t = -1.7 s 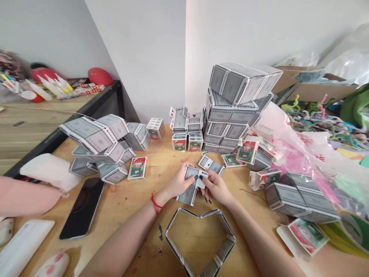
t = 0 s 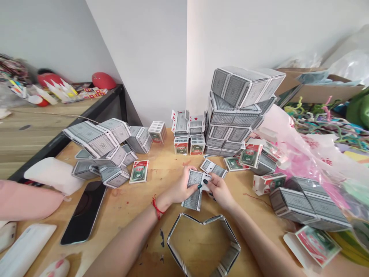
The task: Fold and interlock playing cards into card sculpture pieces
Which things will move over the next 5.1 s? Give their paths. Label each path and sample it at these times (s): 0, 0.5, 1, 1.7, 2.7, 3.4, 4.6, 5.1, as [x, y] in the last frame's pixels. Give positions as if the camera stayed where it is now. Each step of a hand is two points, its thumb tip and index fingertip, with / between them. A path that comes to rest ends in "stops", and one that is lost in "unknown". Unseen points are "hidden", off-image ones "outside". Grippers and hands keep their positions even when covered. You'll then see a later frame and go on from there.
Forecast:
left hand: [199, 186]/[197, 172] [199, 188]/[199, 167] [193, 180]/[196, 166] [195, 190]/[197, 172] [192, 178]/[196, 166] [193, 178]/[197, 175] [191, 174]/[189, 171] [190, 173]/[189, 171]
right hand: [203, 180]/[204, 182] [206, 179]/[207, 181] [203, 185]/[205, 186] [204, 182]/[204, 185] [204, 179]/[206, 186] [209, 179]/[212, 187] stops

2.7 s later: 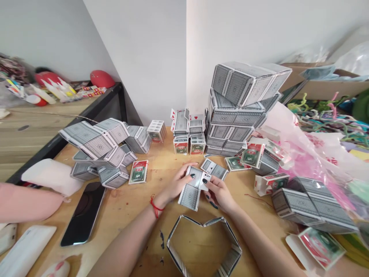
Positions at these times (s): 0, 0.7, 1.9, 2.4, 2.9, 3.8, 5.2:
folded playing card piece with two of spades tab: [193, 189] [198, 189] [198, 186] [197, 186] [202, 185] [199, 183] [200, 186]
left hand: [192, 179]/[197, 166] [193, 179]/[197, 175] [191, 174]/[189, 171] [190, 173]/[189, 171] [195, 177]/[191, 174] [195, 176]/[192, 176] [198, 178]/[195, 180]
right hand: [205, 180]/[206, 187] [210, 180]/[213, 187] [209, 178]/[213, 187] [209, 179]/[212, 187] [212, 177]/[215, 169] [200, 182]/[196, 178] [201, 183]/[195, 180]

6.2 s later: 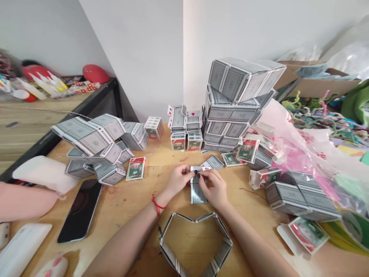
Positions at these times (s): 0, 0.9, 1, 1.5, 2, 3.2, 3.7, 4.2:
folded playing card piece with two of spades tab: [197, 184] [200, 182] [200, 181] [201, 181] [202, 181] [203, 182] [201, 182] [200, 191]
left hand: [196, 174]/[192, 177] [194, 170]/[194, 172] [193, 170]/[193, 170] [193, 171]/[190, 169] [193, 171]/[191, 169] [195, 175]/[196, 175] [196, 174]/[197, 173] [195, 180]/[195, 181]
right hand: [202, 177]/[198, 175] [207, 173]/[206, 169] [207, 172]/[207, 171] [208, 171]/[208, 167] [209, 172]/[208, 167] [209, 171]/[209, 168] [207, 173]/[208, 170] [208, 177]/[196, 170]

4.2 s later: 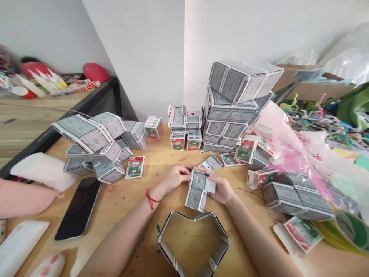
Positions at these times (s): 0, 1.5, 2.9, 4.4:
folded playing card piece with two of spades tab: [198, 190] [201, 186] [198, 185] [189, 166]
folded gray-backed playing card piece: [211, 163] [211, 163] [211, 163] [221, 166]
left hand: [194, 179]/[193, 180] [191, 175]/[187, 176] [195, 175]/[193, 172] [179, 162]/[173, 158]
right hand: [206, 177]/[195, 169] [210, 178]/[202, 167] [202, 174]/[202, 174] [222, 166]/[218, 166]

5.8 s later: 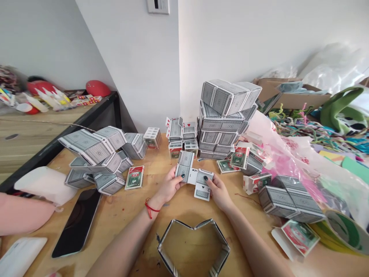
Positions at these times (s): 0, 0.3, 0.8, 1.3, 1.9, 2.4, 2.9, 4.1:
right hand: [206, 178]/[203, 176] [205, 180]/[205, 175] [205, 181]/[206, 169] [204, 183]/[205, 172] [201, 184]/[203, 174] [204, 181]/[206, 174] unknown

